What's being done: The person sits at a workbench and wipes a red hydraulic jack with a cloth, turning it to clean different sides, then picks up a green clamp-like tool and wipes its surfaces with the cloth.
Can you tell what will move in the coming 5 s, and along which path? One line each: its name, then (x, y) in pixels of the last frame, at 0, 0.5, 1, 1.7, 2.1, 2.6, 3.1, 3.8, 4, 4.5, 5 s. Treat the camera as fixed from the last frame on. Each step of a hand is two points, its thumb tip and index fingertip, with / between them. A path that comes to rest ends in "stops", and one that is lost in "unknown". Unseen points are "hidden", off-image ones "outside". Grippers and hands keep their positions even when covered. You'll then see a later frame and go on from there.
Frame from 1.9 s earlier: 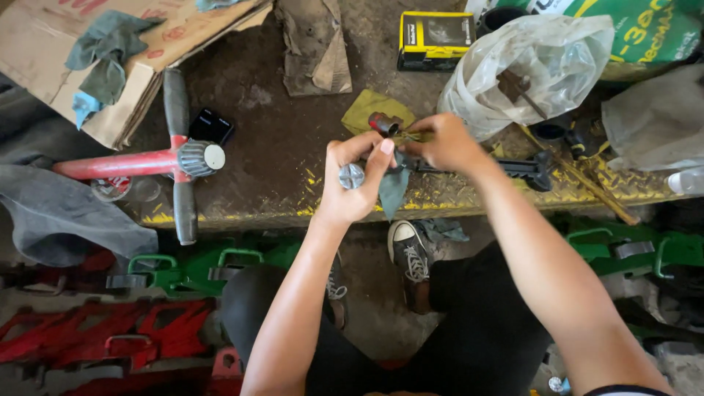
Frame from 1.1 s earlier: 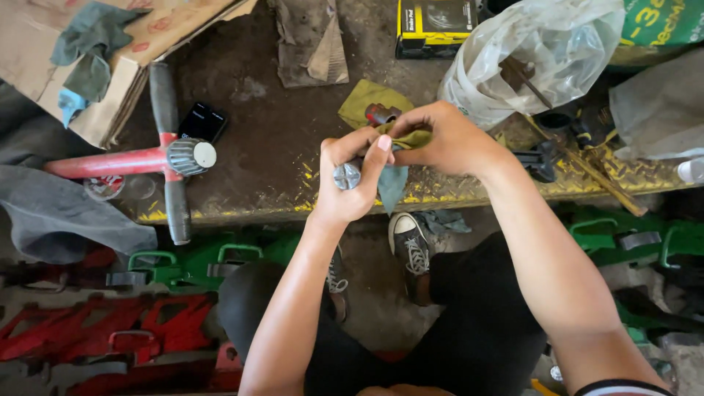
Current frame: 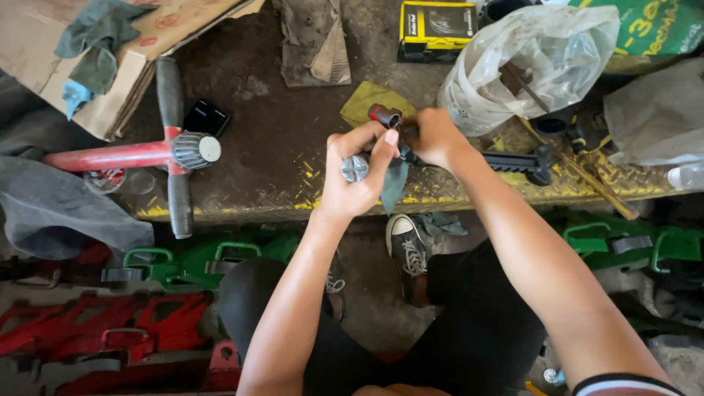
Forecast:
right hand: (407, 145)/(400, 123) (437, 141)/(437, 130) (406, 132)/(410, 117) (408, 132)/(412, 116) (414, 143)/(407, 116) (413, 135)/(408, 114) (413, 133)/(411, 114) (408, 136)/(412, 129) (407, 147)/(414, 146) (405, 149)/(404, 139) (415, 127)/(416, 112)

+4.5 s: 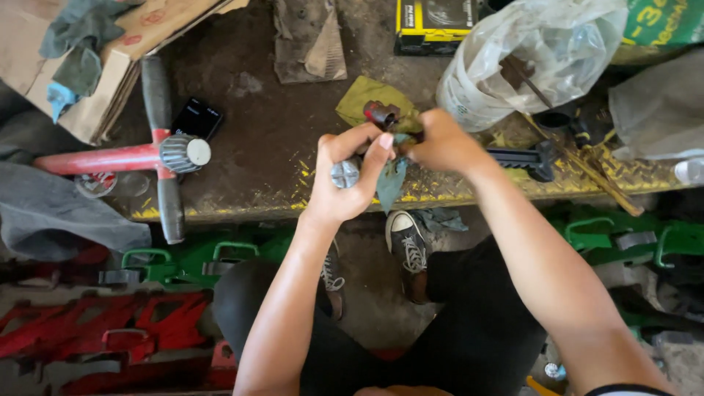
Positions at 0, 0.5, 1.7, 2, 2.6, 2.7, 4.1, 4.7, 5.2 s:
red hydraulic bottle jack: (368, 145) (370, 151) (317, 134) (307, 137) (296, 140) (300, 142) (301, 133) (320, 126) (338, 129)
yellow and teal wiping cloth bunch: (406, 135) (410, 121) (362, 119) (354, 111) (316, 133) (331, 118) (330, 131) (373, 113) (370, 115)
left hand: (388, 137)/(388, 150) (391, 145)/(387, 158) (248, 115)/(270, 130) (233, 122)/(260, 138) (240, 122)/(266, 142) (237, 122)/(262, 142) (253, 111)/(274, 133) (296, 103)/(307, 102) (340, 122)/(338, 113)
right hand: (399, 149)/(399, 139) (410, 125)/(411, 109) (364, 126)/(365, 121) (350, 119)/(345, 106) (326, 156)/(310, 133) (342, 136)/(332, 116) (333, 145)/(333, 128) (373, 122)/(375, 109) (371, 120)/(370, 102)

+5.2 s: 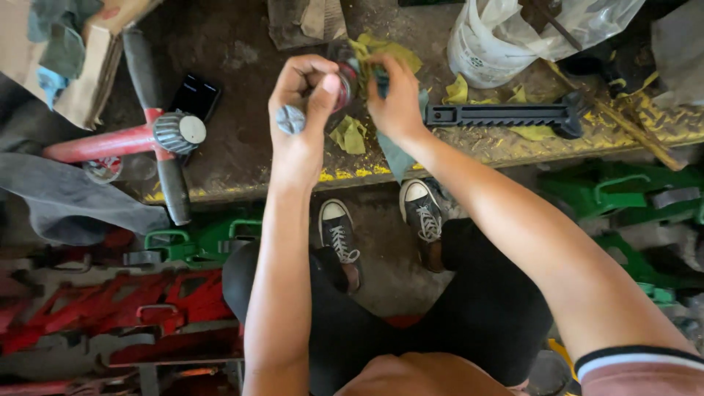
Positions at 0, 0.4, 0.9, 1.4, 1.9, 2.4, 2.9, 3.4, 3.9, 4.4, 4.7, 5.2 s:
red hydraulic bottle jack: (332, 88) (341, 93) (341, 96) (333, 102) (348, 99) (347, 51) (335, 71) (347, 79) (343, 87) (349, 95) (351, 87) (343, 84)
yellow and teal wiping cloth bunch: (372, 73) (382, 80) (367, 69) (376, 78) (379, 77) (390, 73) (387, 85) (397, 72) (379, 95) (383, 98) (386, 100) (378, 98)
left hand: (333, 80)/(331, 70) (373, 95)/(363, 84) (366, 88)/(364, 99) (326, 103)/(327, 125) (330, 84)/(331, 107) (363, 7)/(354, 29) (366, 29)/(364, 40) (374, 45)/(373, 47) (372, 55)/(372, 59) (385, 65)/(378, 62) (382, 59)/(377, 53) (374, 59)/(371, 56)
right hand: (374, 79)/(371, 57) (371, 80)/(373, 71) (363, 81)/(373, 63) (367, 83)/(366, 67) (378, 86)/(370, 69) (373, 86)/(375, 69) (369, 87)/(374, 73) (370, 69)/(371, 47) (369, 94)/(374, 69) (346, 111)/(347, 89) (368, 110)/(362, 76) (362, 96)/(377, 60)

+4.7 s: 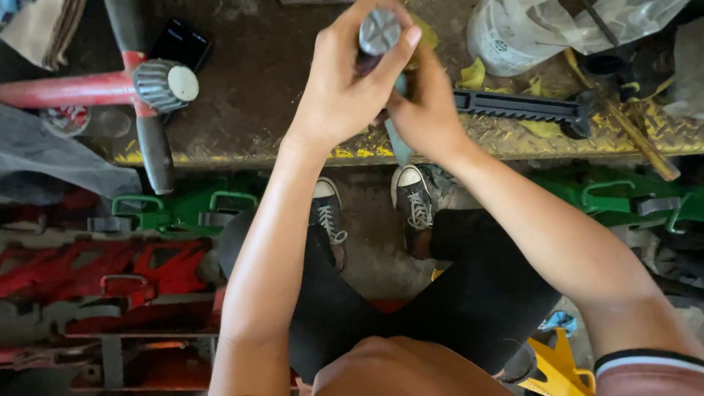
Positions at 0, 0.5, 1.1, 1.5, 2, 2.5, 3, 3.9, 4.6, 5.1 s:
red hydraulic bottle jack: (372, 66) (365, 61) (380, 104) (374, 92) (360, 81) (364, 102) (369, 98) (364, 98) (363, 86) (365, 103)
yellow and teal wiping cloth bunch: (400, 84) (392, 80) (388, 85) (385, 88) (381, 93) (370, 87) (375, 93) (388, 107) (436, 97) (411, 162)
left hand: (412, 38)/(407, 30) (406, 37)/(401, 32) (434, 95)/(428, 31) (407, 62)/(406, 28) (397, 45)/(400, 33) (414, 98)/(413, 52) (417, 101)/(396, 32) (323, 16)/(382, 54) (403, 71)/(411, 60) (426, 110)/(413, 112)
right hand: (380, 93)/(377, 53) (374, 76)/(398, 37) (344, 108)/(343, 65) (321, 127)/(355, 34) (358, 99)/(362, 64) (348, 125)/(333, 83) (340, 96)/(347, 70) (317, 114)/(355, 93) (400, 54)/(397, 114) (359, 199)/(369, 185)

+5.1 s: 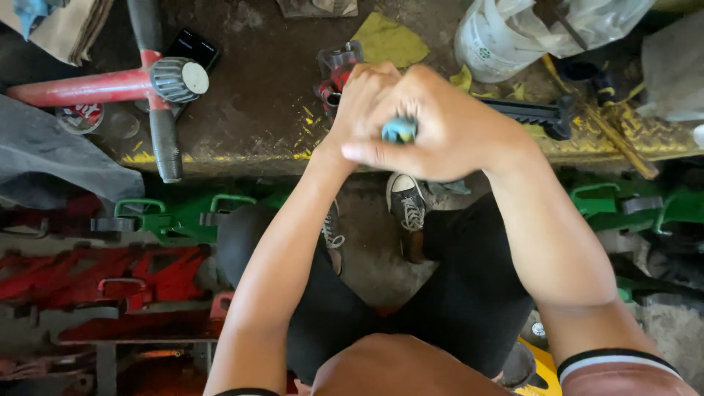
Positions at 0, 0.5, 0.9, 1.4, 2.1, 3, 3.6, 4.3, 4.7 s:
red hydraulic bottle jack: (361, 97) (372, 105) (368, 110) (347, 92) (358, 73) (374, 40) (347, 66) (349, 60) (349, 70)
yellow and teal wiping cloth bunch: (400, 130) (463, 57) (473, 54) (444, 64) hidden (381, 23) (365, 35) (359, 29) (357, 36)
left hand: (416, 101)/(405, 106) (425, 59)/(432, 57) (425, 72)/(441, 80) (358, 38)/(374, 95) (345, 88)/(338, 82) (330, 53)/(380, 49) (305, 18)/(322, 16) (315, 64)/(313, 62) (328, 56)/(316, 64)
right hand: (354, 162)/(363, 154) (415, 40)/(428, 46) (447, 22)/(444, 35) outside/(456, 20) (320, 123)/(335, 112) outside/(369, 12) (369, 15)/(347, 38) (365, 7)/(346, 39) (363, 12)/(346, 42)

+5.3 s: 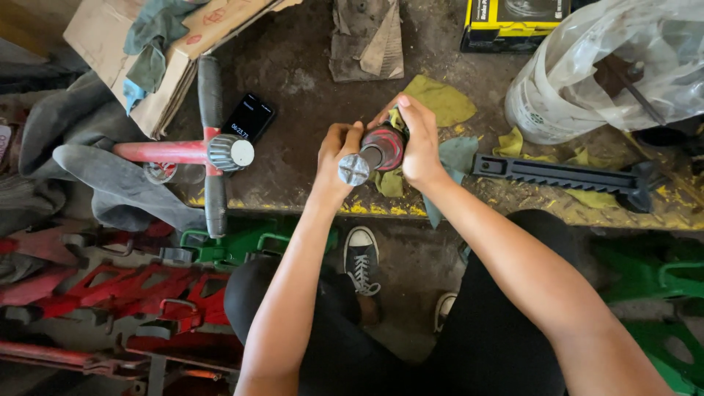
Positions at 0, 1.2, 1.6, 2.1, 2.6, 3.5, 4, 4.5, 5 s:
red hydraulic bottle jack: (378, 151) (383, 137) (371, 175) (415, 194) (404, 179) (407, 175) (407, 172) (394, 170) (399, 173)
yellow and teal wiping cloth bunch: (397, 119) (404, 110) (410, 123) (413, 143) (423, 121) (441, 99) (423, 131) (466, 94) (423, 134)
left hand: (357, 125)/(358, 131) (339, 123)/(336, 108) (382, 161)/(381, 182) (451, 219)/(427, 226) (426, 201)/(405, 211) (423, 190)/(406, 201) (431, 183)/(420, 191) (382, 162)/(377, 193) (404, 170)/(395, 199)
right hand: (404, 97)/(384, 122) (410, 99)/(398, 103) (419, 98)/(398, 124) (386, 128)/(396, 149) (424, 77)/(422, 138) (428, 103)/(420, 91) (415, 150)/(393, 137) (440, 83)/(433, 87) (410, 147)/(400, 123)

